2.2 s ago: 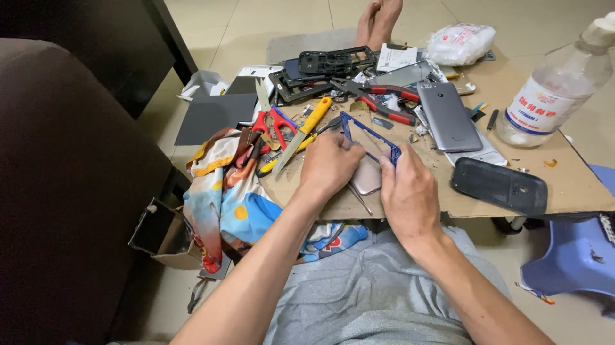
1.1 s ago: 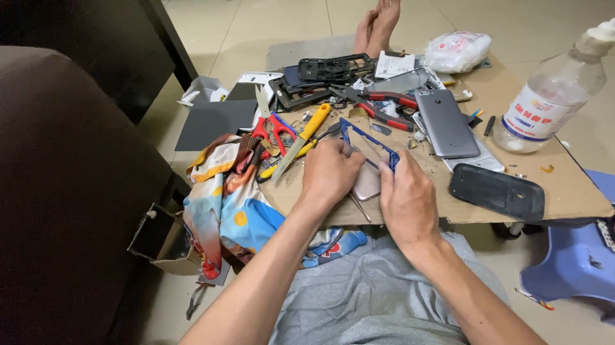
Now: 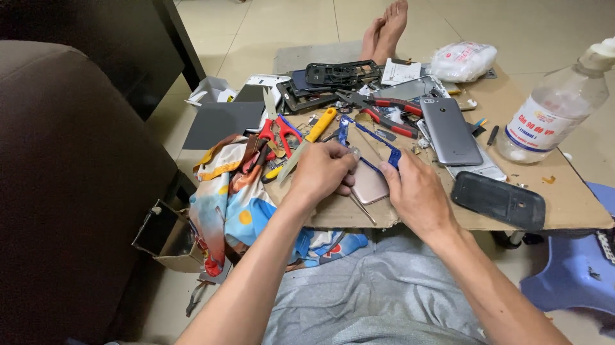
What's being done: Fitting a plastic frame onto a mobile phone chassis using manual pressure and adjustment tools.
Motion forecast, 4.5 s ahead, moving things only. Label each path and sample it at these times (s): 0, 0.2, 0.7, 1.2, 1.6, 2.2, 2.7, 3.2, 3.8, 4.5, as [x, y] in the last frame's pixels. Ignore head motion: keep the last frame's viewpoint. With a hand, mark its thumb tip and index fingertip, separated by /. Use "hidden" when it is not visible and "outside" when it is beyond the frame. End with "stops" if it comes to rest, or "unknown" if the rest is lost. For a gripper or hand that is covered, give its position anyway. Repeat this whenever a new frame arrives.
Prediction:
right hand: [384, 163]/[386, 162] [382, 164]/[386, 163] [382, 164]/[387, 169] [381, 163]/[388, 168] [382, 164]/[384, 168] [383, 162]/[388, 168] [385, 158]/[391, 171] [390, 158]/[394, 183] [390, 159]/[396, 185] [384, 161]/[390, 176]

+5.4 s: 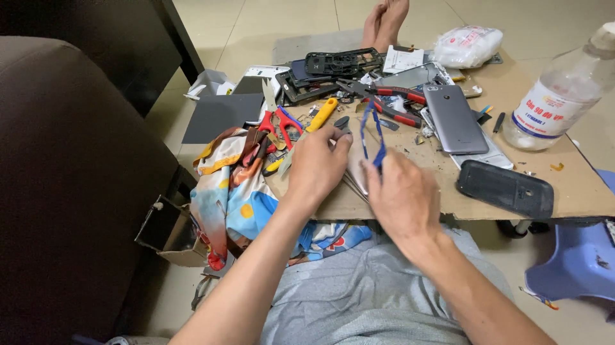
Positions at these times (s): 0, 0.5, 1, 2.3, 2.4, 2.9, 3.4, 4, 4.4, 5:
blue plastic phone frame: [373, 139] [406, 140] [403, 141] [366, 148] [366, 148] [362, 149] [366, 148] [374, 142] [377, 140] [366, 141]
left hand: [345, 138]/[345, 142] [332, 134]/[335, 137] [379, 156]/[380, 158] [346, 150]/[345, 161] [344, 150]/[344, 161] [348, 150]/[345, 162] [341, 149]/[340, 161] [334, 147]/[336, 149] [338, 147]/[335, 140] [381, 166]/[375, 165]
right hand: [368, 160]/[374, 172] [382, 169]/[390, 169] [384, 161]/[376, 164] [378, 161]/[387, 156] [378, 161]/[387, 154] [379, 164]/[386, 155] [379, 159]/[387, 153] [385, 157]/[397, 151] [387, 156]/[401, 150] [374, 184]/[381, 165]

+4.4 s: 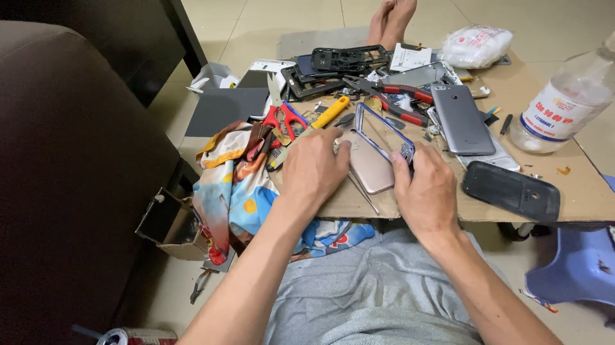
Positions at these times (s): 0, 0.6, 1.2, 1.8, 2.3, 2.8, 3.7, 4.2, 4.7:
yellow-handled knife: [316, 127] [316, 127] [316, 125] [316, 125] [298, 123] [352, 148] [304, 163] [305, 177] [371, 146]
red-handled scissors: [279, 108] [279, 108] [279, 108] [275, 103] [291, 135] [278, 110] stops
left hand: [345, 142]/[341, 135] [389, 162]/[382, 162] [330, 114]/[340, 107] [309, 136]/[302, 127] [265, 89]/[277, 95] [343, 154]/[347, 155] [368, 147]/[345, 152] [363, 143]/[345, 150] [365, 153]/[360, 151]
right hand: [394, 153]/[408, 148] [379, 181]/[387, 162] [399, 155]/[403, 158] [404, 146]/[404, 160] [404, 144]/[407, 160] [405, 143]/[412, 162] [403, 150]/[405, 142] [406, 145]/[409, 146] [408, 146]/[409, 148]

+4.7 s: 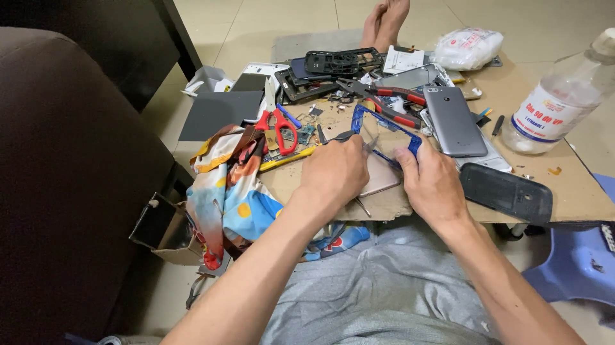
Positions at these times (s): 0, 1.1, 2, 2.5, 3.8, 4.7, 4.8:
yellow-handled knife: [365, 149] [293, 202] [293, 202] [294, 204] [291, 197] [295, 202] [296, 202]

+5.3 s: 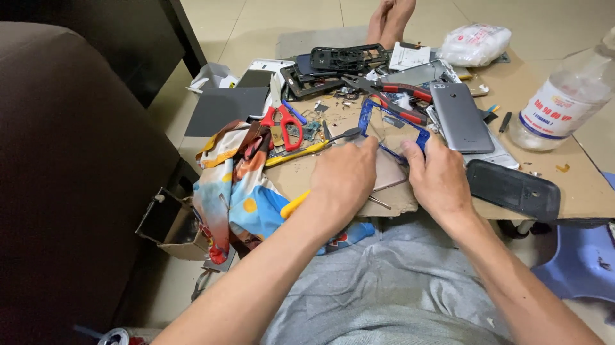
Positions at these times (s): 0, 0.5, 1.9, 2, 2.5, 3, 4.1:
yellow-handled knife: [302, 199] [302, 202] [298, 196] [300, 198] [296, 190] [303, 183] [294, 179]

